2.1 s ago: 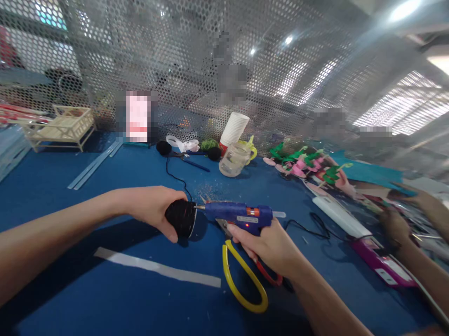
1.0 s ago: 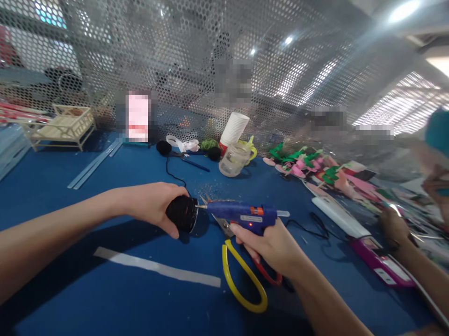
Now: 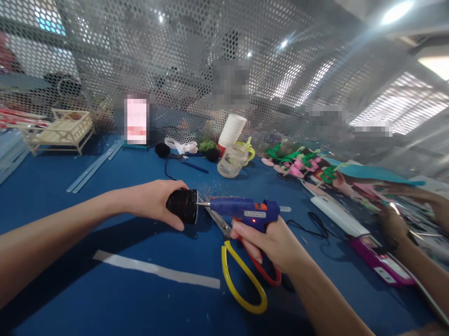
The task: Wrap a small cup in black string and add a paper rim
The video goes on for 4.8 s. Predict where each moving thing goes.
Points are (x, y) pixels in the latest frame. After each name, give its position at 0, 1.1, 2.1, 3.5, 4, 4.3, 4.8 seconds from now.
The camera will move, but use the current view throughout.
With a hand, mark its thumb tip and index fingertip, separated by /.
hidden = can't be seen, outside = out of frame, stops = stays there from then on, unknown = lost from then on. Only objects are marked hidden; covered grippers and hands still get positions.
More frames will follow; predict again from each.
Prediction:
paper cup wrapped in black string: (182, 206) (198, 211) (197, 210) (207, 214) stops
blue hot glue gun: (248, 211) (252, 190) (259, 203) stops
white paper strip: (156, 270) (156, 270) (156, 270) (156, 270) (209, 271) (173, 258) (170, 247)
scissors with red and yellow handles: (230, 235) (230, 235) (244, 217) (261, 225) stops
left hand: (183, 228)/(190, 198) (204, 236)/(197, 197) (194, 234)/(197, 199) (197, 289)/(194, 266) (201, 269)/(197, 274) (212, 257)/(204, 249) (203, 234)/(203, 236)
right hand: (233, 222)/(236, 240) (244, 193)/(243, 204) (241, 216)/(240, 210) (230, 239)/(252, 269) (219, 253)/(216, 262) (224, 238)/(213, 241) (219, 249)/(214, 237)

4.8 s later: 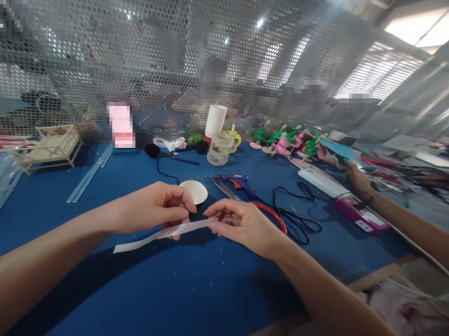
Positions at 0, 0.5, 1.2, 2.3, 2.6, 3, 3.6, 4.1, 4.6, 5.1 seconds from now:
paper cup wrapped in black string: (194, 196) (194, 196) (194, 196) (193, 197) (193, 196) (193, 196) (192, 197) (193, 199) (192, 203) (193, 228)
white paper strip: (167, 232) (167, 224) (188, 216) (186, 202) (187, 201) (187, 199) (187, 198) (188, 197) (187, 197) (188, 212)
left hand: (192, 215)/(193, 218) (189, 216)/(189, 218) (182, 220)/(169, 228) (182, 202)/(175, 205) (182, 200)/(175, 205) (183, 198)/(175, 202) (183, 196)/(175, 202) (183, 195)/(176, 201) (183, 196)/(173, 198) (186, 215)/(178, 219)
right hand: (210, 227)/(205, 218) (210, 224)/(209, 217) (204, 217)/(206, 222) (203, 207)/(209, 209) (203, 205)/(208, 207) (203, 204)/(209, 206) (203, 201)/(208, 204) (202, 200)/(208, 202) (202, 202)/(203, 202) (204, 216)/(206, 213)

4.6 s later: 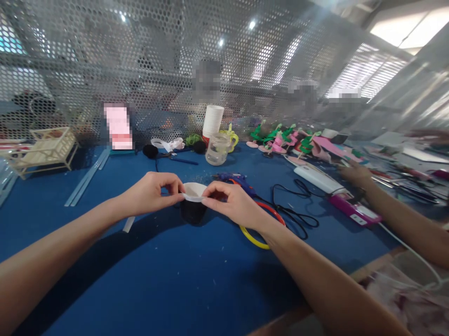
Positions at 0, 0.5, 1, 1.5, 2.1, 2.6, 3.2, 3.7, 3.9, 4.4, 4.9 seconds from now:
paper cup wrapped in black string: (194, 203) (195, 227) (198, 230) (196, 234) (197, 233) (196, 232) (200, 233) (201, 234) (201, 234) (202, 234) (205, 198)
white paper strip: (188, 197) (189, 212) (193, 214) (196, 221) (196, 220) (191, 218) (189, 215) (190, 211) (192, 213) (193, 213) (201, 203)
left hand: (183, 196)/(173, 199) (187, 214)/(179, 219) (194, 217)/(184, 222) (197, 225)/(185, 225) (195, 224)/(184, 225) (188, 222)/(185, 225) (190, 223)/(193, 222) (194, 219)/(194, 213) (193, 220)/(194, 215) (193, 221)/(195, 213) (200, 214)/(191, 220)
right hand: (203, 201)/(203, 201) (206, 215)/(207, 212) (197, 215)/(208, 222) (199, 224)/(207, 229) (203, 220)/(205, 226) (206, 217)/(203, 223) (200, 216)/(209, 225) (198, 207)/(207, 222) (203, 200)/(206, 221) (207, 222)/(206, 221) (208, 207)/(213, 209)

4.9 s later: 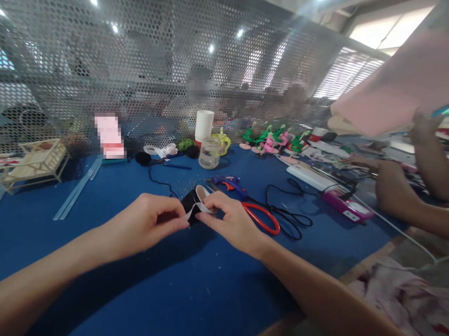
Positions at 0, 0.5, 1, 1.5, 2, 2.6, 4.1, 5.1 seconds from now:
paper cup wrapped in black string: (194, 205) (181, 208) (181, 209) (180, 206) (175, 205) (170, 216) (169, 214) (171, 212)
blue hot glue gun: (228, 183) (228, 183) (228, 183) (229, 180) (226, 169) (224, 205) (221, 208) (225, 199)
white paper strip: (192, 211) (174, 232) (200, 237) (194, 231) (189, 227) (183, 234) stops
left hand: (190, 222)/(181, 229) (187, 206)/(186, 192) (195, 220)/(191, 199) (188, 219)/(182, 194) (182, 218)/(179, 193) (175, 231)/(178, 209) (176, 230)/(178, 209) (176, 227)/(180, 204)
right hand: (199, 214)/(205, 216) (192, 225)/(201, 228) (191, 222)/(198, 230) (225, 182)/(224, 178) (233, 184)/(232, 176) (217, 220)/(232, 230) (214, 223)/(233, 225) (215, 214)/(226, 220)

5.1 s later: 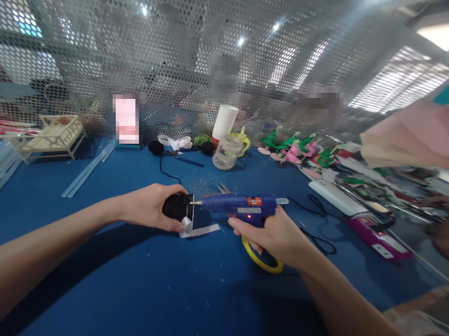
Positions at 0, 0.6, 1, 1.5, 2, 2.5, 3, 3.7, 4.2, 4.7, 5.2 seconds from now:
paper cup wrapped in black string: (178, 208) (177, 204) (179, 206) (179, 206) (177, 196) (177, 194) (180, 197) (195, 192) (193, 199) (184, 209) (180, 218)
blue hot glue gun: (243, 206) (243, 210) (245, 202) (244, 191) (243, 177) (235, 184) (243, 188) stops
white paper strip: (190, 232) (190, 233) (191, 232) (191, 232) (189, 224) (187, 227) (192, 229) (193, 215) (187, 235) (155, 181) (157, 180)
left hand: (183, 227)/(189, 201) (185, 222)/(188, 200) (185, 226)/(190, 198) (186, 223)/(193, 195) (185, 213)/(186, 183) (186, 214)/(187, 184) (192, 217)/(190, 191) (190, 206)/(211, 196) (194, 219)/(209, 221) (188, 183)/(181, 183) (189, 186)/(180, 187)
right hand: (229, 221)/(239, 229) (228, 225)/(242, 236) (230, 216)/(236, 230) (230, 207)/(231, 214) (234, 180)/(238, 199) (234, 182)/(239, 190) (195, 212)/(193, 215) (210, 200)/(209, 205) (207, 210)/(208, 213) (203, 218)/(207, 222) (201, 226)/(206, 234)

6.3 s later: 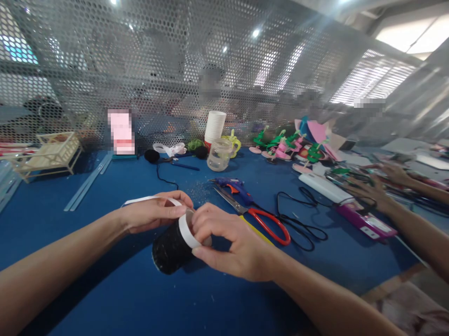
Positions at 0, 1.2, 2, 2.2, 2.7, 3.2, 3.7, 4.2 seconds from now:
paper cup wrapped in black string: (175, 244) (183, 226) (186, 231) (188, 233) (188, 235) (185, 224) (182, 223) (181, 219)
white paper strip: (178, 205) (190, 202) (188, 202) (188, 203) (187, 201) (193, 202) stops
left hand: (191, 210)/(193, 210) (194, 194)/(201, 205) (199, 202)/(203, 205) (201, 206)/(205, 206) (200, 206)/(207, 208) (187, 194)/(199, 216) (186, 193)/(204, 214) (183, 191)/(205, 210)
right hand: (195, 250)/(206, 259) (198, 209)/(202, 222) (199, 206)/(203, 221) (197, 207)/(202, 223) (192, 210)/(200, 224) (200, 206)/(206, 219) (202, 205)/(206, 220) (210, 196)/(203, 214)

